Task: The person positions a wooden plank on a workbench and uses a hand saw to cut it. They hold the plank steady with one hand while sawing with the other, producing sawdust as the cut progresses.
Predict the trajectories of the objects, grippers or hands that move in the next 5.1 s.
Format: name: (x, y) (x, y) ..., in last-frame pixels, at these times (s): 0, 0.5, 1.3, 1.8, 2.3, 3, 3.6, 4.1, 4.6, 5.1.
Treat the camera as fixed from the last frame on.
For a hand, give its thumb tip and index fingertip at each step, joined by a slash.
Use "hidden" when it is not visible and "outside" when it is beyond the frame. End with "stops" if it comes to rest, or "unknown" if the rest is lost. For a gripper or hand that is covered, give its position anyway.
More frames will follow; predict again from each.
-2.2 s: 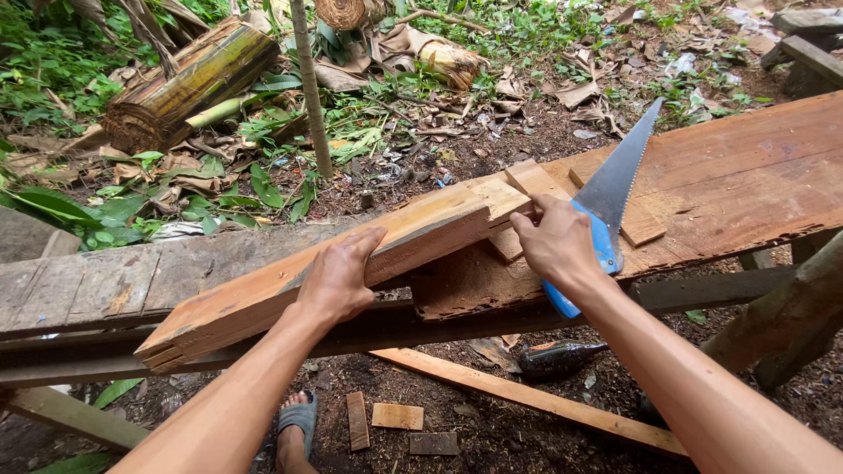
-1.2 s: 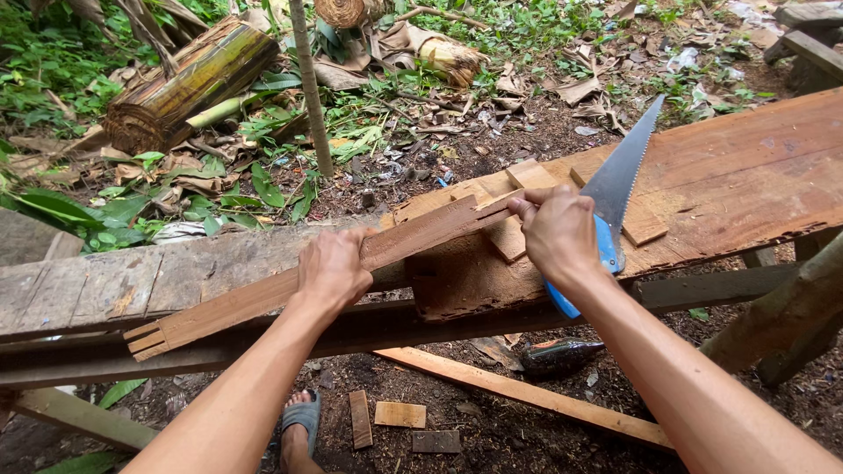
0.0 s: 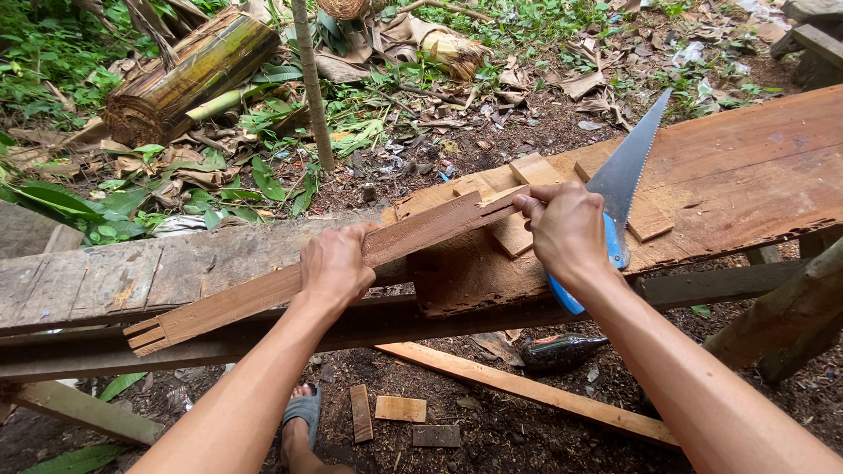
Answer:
thick wooden plank with slotted ends: (329, 266) (329, 267) (324, 269) (325, 271) (322, 271) (342, 229) (339, 232) (338, 235) (334, 238) (320, 179)
left hand: (341, 263)/(369, 224) (342, 264)/(371, 225) (347, 266)/(378, 224) (348, 267)/(378, 230) (340, 258)/(371, 235) (346, 194)/(367, 184) (340, 244)/(294, 209) (292, 207)/(252, 264) (285, 213)/(309, 218) (292, 133)/(317, 148)
right hand: (524, 197)/(525, 198) (520, 199)/(523, 197) (484, 226)/(496, 201) (472, 239)/(484, 181) (496, 233)/(498, 208) (478, 205)/(512, 163) (481, 217)/(515, 178) (488, 211)/(509, 175) (482, 238)/(516, 200) (465, 235)/(498, 189)

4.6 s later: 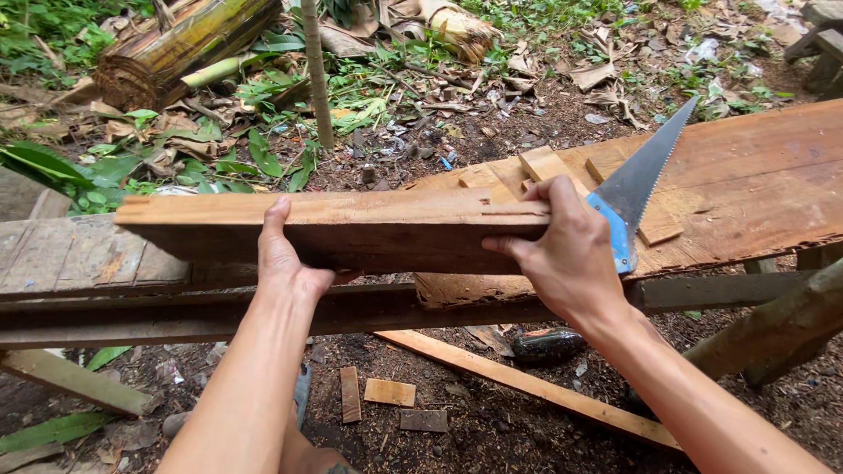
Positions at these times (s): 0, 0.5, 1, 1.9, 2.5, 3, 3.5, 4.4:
thick wooden plank with slotted ends: (336, 230) (323, 167) (365, 133) (381, 209) (379, 212) (383, 211) (371, 211) (366, 197)
hand saw with blue handle: (622, 203) (622, 203) (622, 203) (622, 196) (644, 162) (583, 151) (558, 169) (563, 155)
left hand: (285, 201)/(309, 206) (295, 116)/(320, 132) (397, 59)/(358, 60) (406, 246)/(424, 157) (391, 258)/(415, 171) (405, 255)/(413, 167) (476, 169)/(454, 148) (475, 118)/(461, 134)
right hand: (492, 239)/(531, 201) (475, 234)/(510, 187) (464, 211)/(466, 197) (539, 265)/(589, 223) (603, 242)/(645, 181) (587, 218)/(617, 169) (564, 226)/(584, 188) (561, 216)/(576, 182)

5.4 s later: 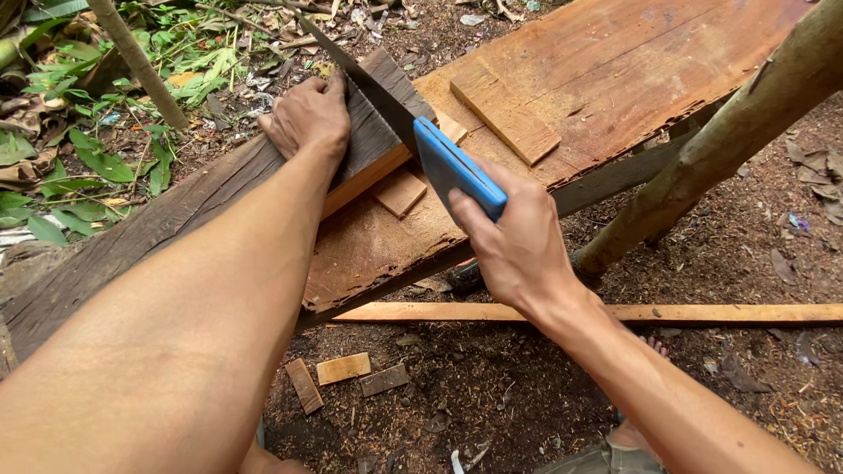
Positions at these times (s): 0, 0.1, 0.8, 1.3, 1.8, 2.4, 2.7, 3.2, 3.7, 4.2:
hand saw with blue handle: (421, 134) (416, 130) (409, 133) (414, 129) (412, 128) (409, 133) (407, 129) (427, 156) (432, 164) (416, 150)
left hand: (337, 76)/(334, 113) (335, 73)/(337, 106) (331, 71)/(334, 100) (332, 69)/(332, 97) (334, 71)/(336, 105) (338, 65)/(335, 93) (335, 62)/(329, 90) (331, 73)/(334, 107) stops
right hand: (451, 189)/(451, 148) (446, 190)/(444, 167) (440, 196)/(445, 152) (436, 185)/(438, 194) (438, 185)/(439, 158) (437, 190)/(436, 157) (441, 191)/(434, 184) (464, 223)/(456, 209) (468, 231)/(461, 210) (452, 215)/(447, 200)

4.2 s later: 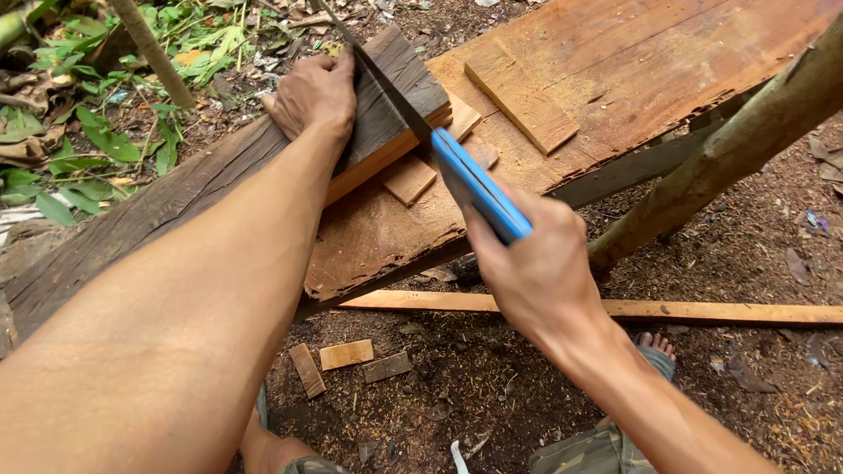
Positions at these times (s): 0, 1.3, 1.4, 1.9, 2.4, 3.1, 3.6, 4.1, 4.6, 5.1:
hand saw with blue handle: (433, 138) (444, 152) (449, 150) (445, 145) (441, 147) (434, 132) (441, 150) (446, 157) (433, 135) (438, 140)
right hand: (470, 207)/(464, 191) (487, 229)/(480, 219) (491, 229)/(485, 197) (487, 218)/(478, 204) (483, 220)/(476, 204) (465, 195)/(460, 193) (476, 219)/(468, 222) (490, 233)/(483, 207) (471, 208)/(465, 183) (474, 207)/(477, 216)

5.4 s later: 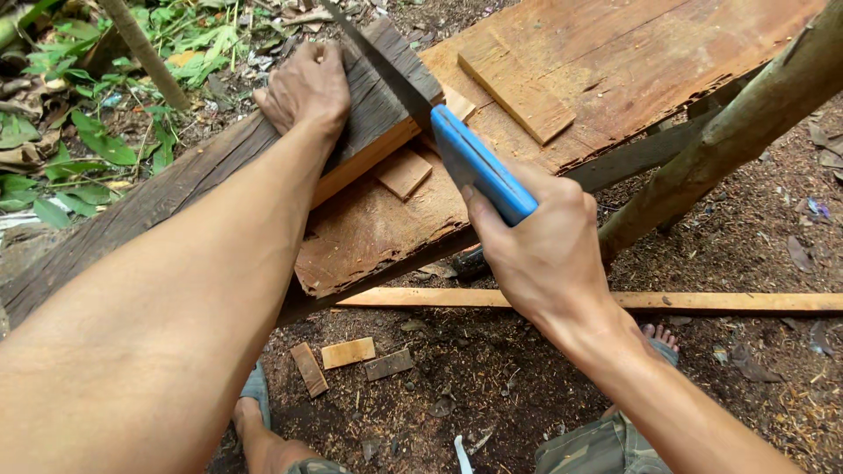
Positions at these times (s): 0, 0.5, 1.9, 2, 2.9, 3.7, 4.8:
hand saw with blue handle: (437, 122) (439, 130) (379, 57) (387, 67) (388, 66) (397, 80) (408, 89)
left hand: (334, 36)/(329, 46) (339, 35)/(335, 63) (338, 35)/(332, 66) (339, 38)/(335, 73) (341, 35)/(331, 56) (341, 36)/(331, 61) (340, 38)/(337, 74)
right hand: (468, 178)/(475, 161) (472, 198)/(481, 206) (412, 121)/(414, 118) (420, 134)/(423, 133) (413, 130)/(418, 129) (434, 153)/(436, 160) (442, 160)/(443, 156)

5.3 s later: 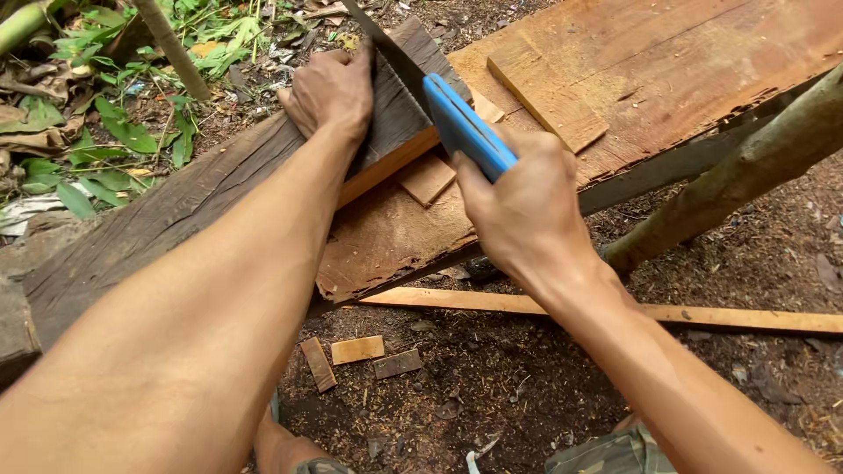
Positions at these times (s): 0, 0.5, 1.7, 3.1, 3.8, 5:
thick wooden plank with slotted ends: (261, 176) (265, 178) (255, 177) (259, 199) stops
hand saw with blue handle: (429, 90) (431, 94) (442, 113) (486, 157) (481, 169) (489, 186)
left hand: (366, 43)/(358, 87) (365, 38)/(356, 66) (356, 41)/(350, 86) (356, 64)/(321, 36) (375, 64)/(340, 47) (376, 66)/(344, 50)
right hand: (463, 162)/(459, 167) (468, 172)/(469, 163) (478, 195)/(475, 172) (516, 230)/(520, 207) (510, 234)/(513, 196) (519, 251)/(519, 213)

